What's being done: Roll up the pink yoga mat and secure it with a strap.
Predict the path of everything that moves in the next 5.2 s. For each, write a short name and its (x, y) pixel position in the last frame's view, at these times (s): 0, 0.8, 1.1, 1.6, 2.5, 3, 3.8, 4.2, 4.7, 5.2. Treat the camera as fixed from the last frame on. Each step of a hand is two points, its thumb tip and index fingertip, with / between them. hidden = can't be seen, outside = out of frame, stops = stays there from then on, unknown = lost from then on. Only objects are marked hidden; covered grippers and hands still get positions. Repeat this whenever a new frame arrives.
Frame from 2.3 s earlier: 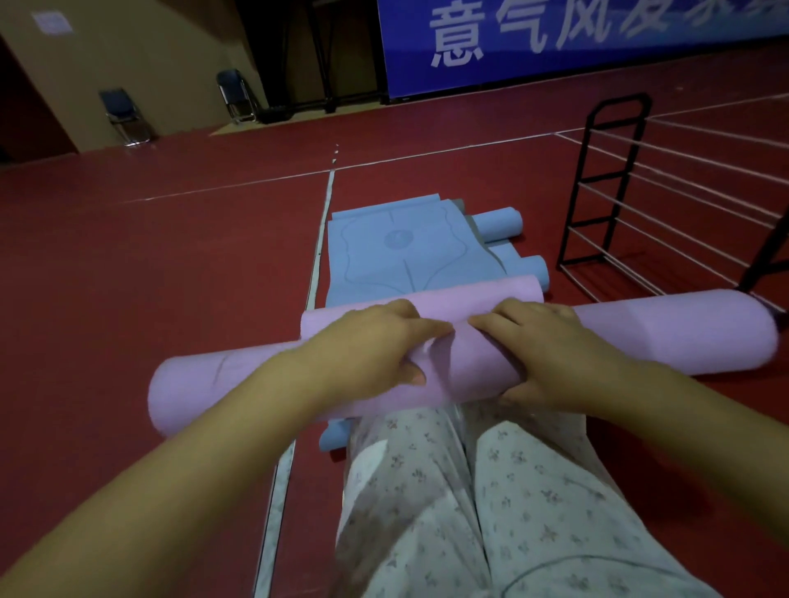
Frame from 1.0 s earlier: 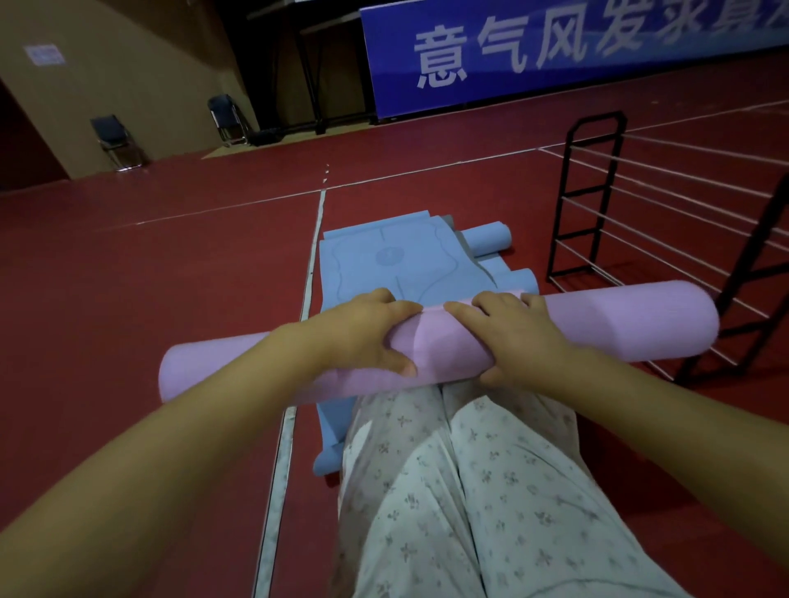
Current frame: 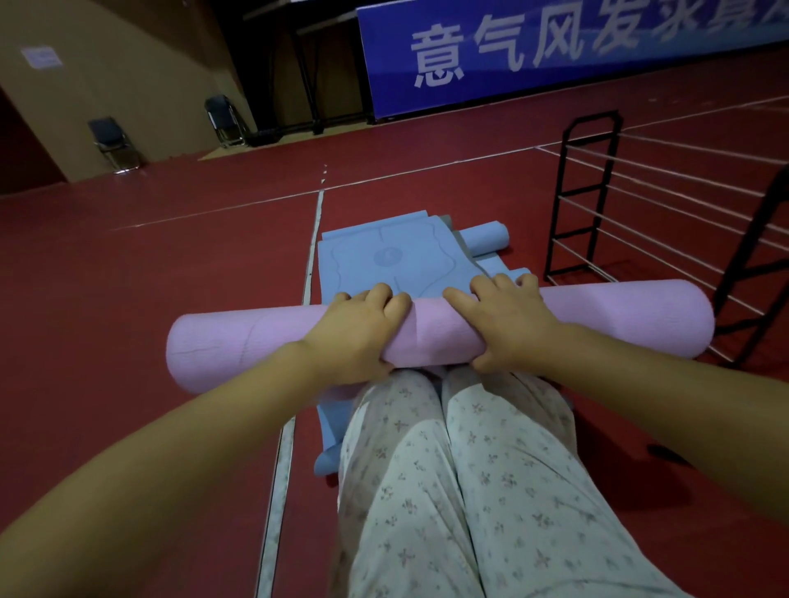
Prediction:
pink yoga mat: (439, 330) (450, 467) (441, 449) (431, 426) (436, 394) (438, 374) (444, 356) (439, 347) (439, 337) (431, 334)
left hand: (390, 361)/(401, 301) (368, 552)/(391, 457) (383, 507)/(409, 422) (372, 445)/(404, 401) (430, 432)/(429, 342) (417, 398)/(427, 336) (418, 397)/(417, 332) (415, 379)/(414, 317) (414, 356)/(418, 297) (385, 372)/(394, 292)
right hand: (469, 358)/(445, 290) (509, 530)/(456, 422) (488, 497)/(432, 381) (443, 478)/(411, 375) (431, 418)/(405, 349) (485, 442)/(464, 340) (459, 381)/(438, 310) (466, 372)/(458, 294) (482, 366)/(449, 291) (480, 372)/(447, 283)

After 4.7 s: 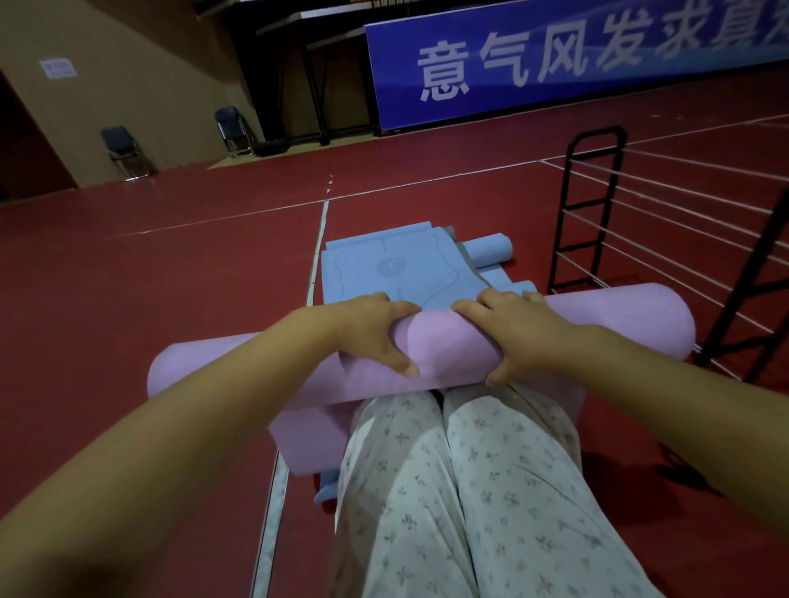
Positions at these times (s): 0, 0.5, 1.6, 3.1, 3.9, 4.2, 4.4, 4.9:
pink yoga mat: (441, 351) (433, 348) (454, 499) (439, 431) (440, 402) (443, 387) (436, 384) (434, 367)
left hand: (415, 370)/(420, 310) (386, 386)/(396, 304) outside/(384, 467) (434, 466)/(449, 370) (430, 420)/(431, 350) (447, 431)/(429, 350) (438, 419)/(429, 345) (430, 376)/(430, 321)
right hand: (484, 382)/(452, 304) (482, 388)/(450, 296) (548, 584)/(479, 438) (471, 438)/(433, 379) (464, 432)/(438, 352) (464, 403)/(434, 340) (457, 397)/(432, 336) (452, 384)/(445, 328)

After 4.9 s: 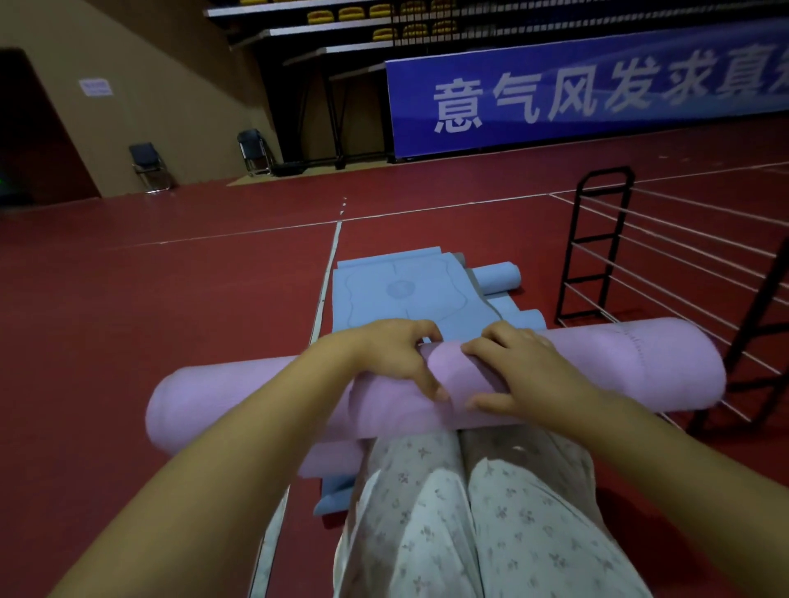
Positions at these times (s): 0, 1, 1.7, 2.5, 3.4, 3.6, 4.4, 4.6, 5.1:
pink yoga mat: (449, 385) (445, 366) (459, 310) (453, 471) (436, 433) (441, 429) (440, 408) (443, 397) (435, 387)
left hand: (445, 393)/(445, 341) (422, 403)/(420, 322) (411, 368)/(423, 217) (411, 535)/(436, 460) (406, 427)/(415, 384) (438, 500)/(448, 386) (425, 425)/(441, 374) (426, 434)/(429, 359) (423, 443)/(416, 353)
right hand: (466, 402)/(460, 348) (467, 400)/(448, 310) (502, 350)/(471, 230) (487, 523)/(440, 421) (462, 475)/(429, 397) (457, 459)/(427, 389) (458, 456)/(436, 368) (459, 438)/(440, 361) (448, 402)/(440, 335)

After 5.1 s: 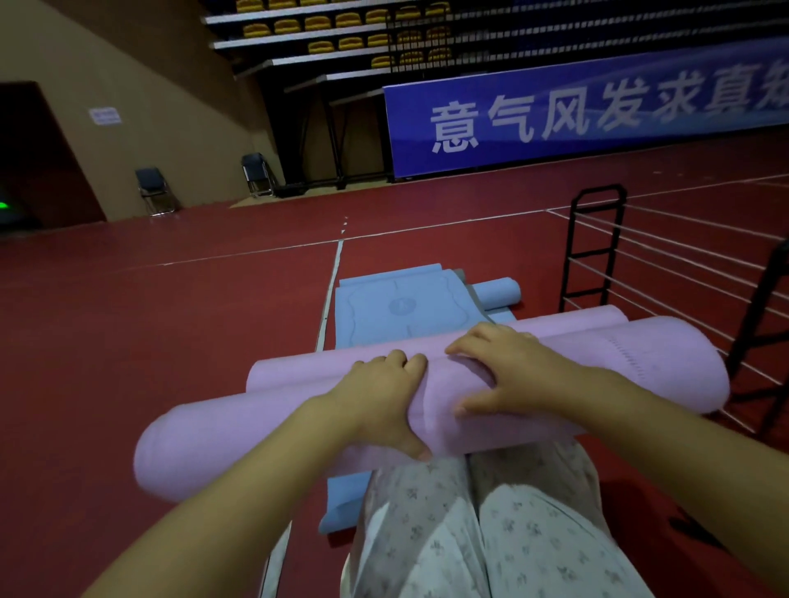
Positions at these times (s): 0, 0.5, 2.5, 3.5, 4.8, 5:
pink yoga mat: (438, 401) (440, 391) (465, 524) (467, 490) (449, 437) (450, 428)
left hand: (427, 456)/(419, 368) (423, 420)/(420, 348) (430, 571)/(445, 492) (462, 539)/(453, 434) (447, 495)/(433, 403) (443, 460)/(441, 384)
right hand: (450, 415)/(441, 350) (471, 430)/(445, 341) outside/(454, 467) (484, 538)/(439, 433) (486, 520)/(453, 399) (483, 487)/(439, 368)

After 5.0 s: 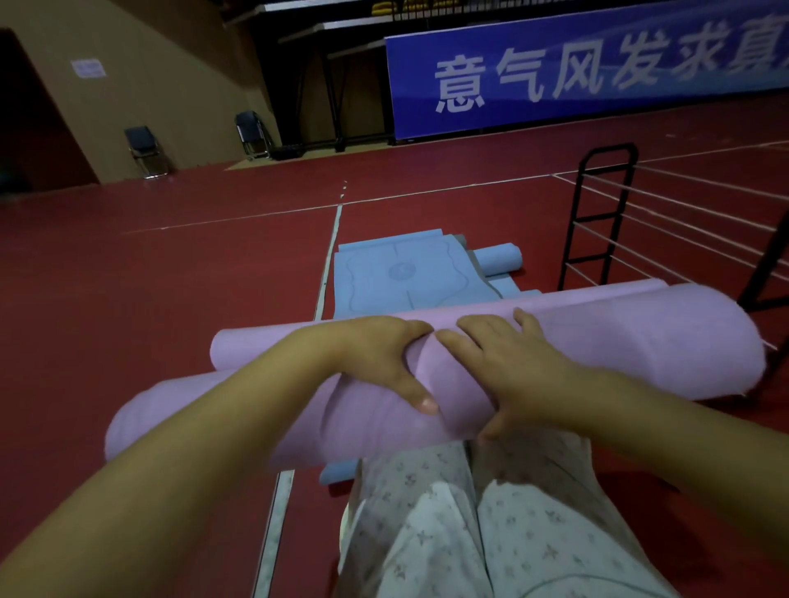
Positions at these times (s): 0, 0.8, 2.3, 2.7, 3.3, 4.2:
pink yoga mat: (446, 382) (451, 385) (442, 354) (441, 342) (449, 394) (464, 391)
left hand: (438, 411)/(438, 340) (421, 445)/(424, 354) (423, 401)/(415, 312) (418, 376)/(414, 300) (432, 454)/(411, 364) (405, 335)/(432, 311)
right hand: (477, 438)/(436, 324) (496, 457)/(458, 352) (443, 346)/(435, 304) (466, 370)/(432, 275) (501, 473)/(464, 356) (497, 469)/(463, 348)

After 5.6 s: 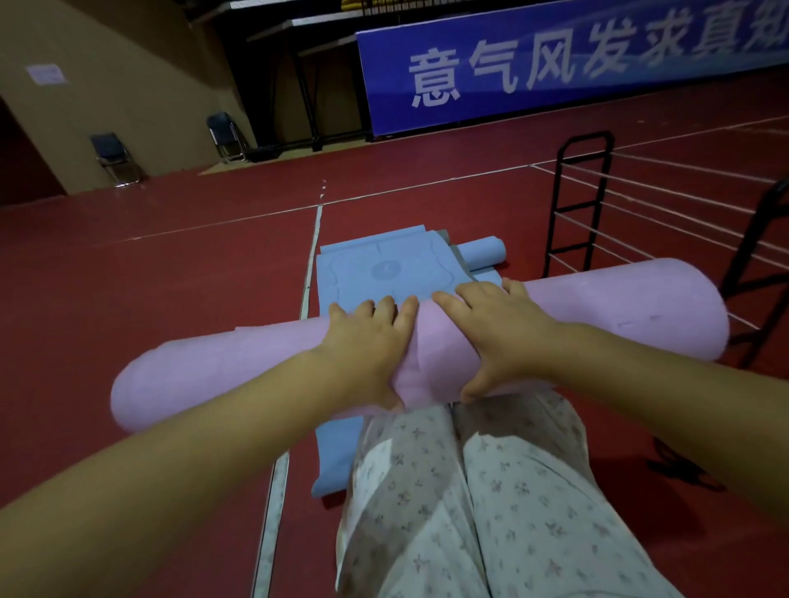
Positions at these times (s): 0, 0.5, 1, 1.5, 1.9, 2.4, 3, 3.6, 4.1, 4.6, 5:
pink yoga mat: (432, 351) (439, 411) (431, 391) (418, 360) (400, 316) (427, 243) (494, 331) (498, 352) (499, 380) (485, 391) (522, 372)
left hand: (401, 400)/(414, 293) (389, 486)/(402, 358) (404, 433)/(413, 341) (396, 358)/(395, 335) (338, 368)/(362, 344) (382, 238)/(404, 230) (444, 206)/(465, 210) (446, 229)/(475, 224) (455, 250)/(473, 237) (461, 283)/(468, 272) (516, 281)/(508, 254)
right hand: (456, 397)/(431, 288) (504, 486)/(473, 348) (461, 414)/(429, 308) (528, 285)/(549, 301) (467, 250)/(461, 262) (427, 227)/(460, 190) (556, 211)/(501, 237) (539, 202)/(503, 209) (541, 259)/(520, 253) (470, 286)/(501, 285) (533, 288)/(548, 259)

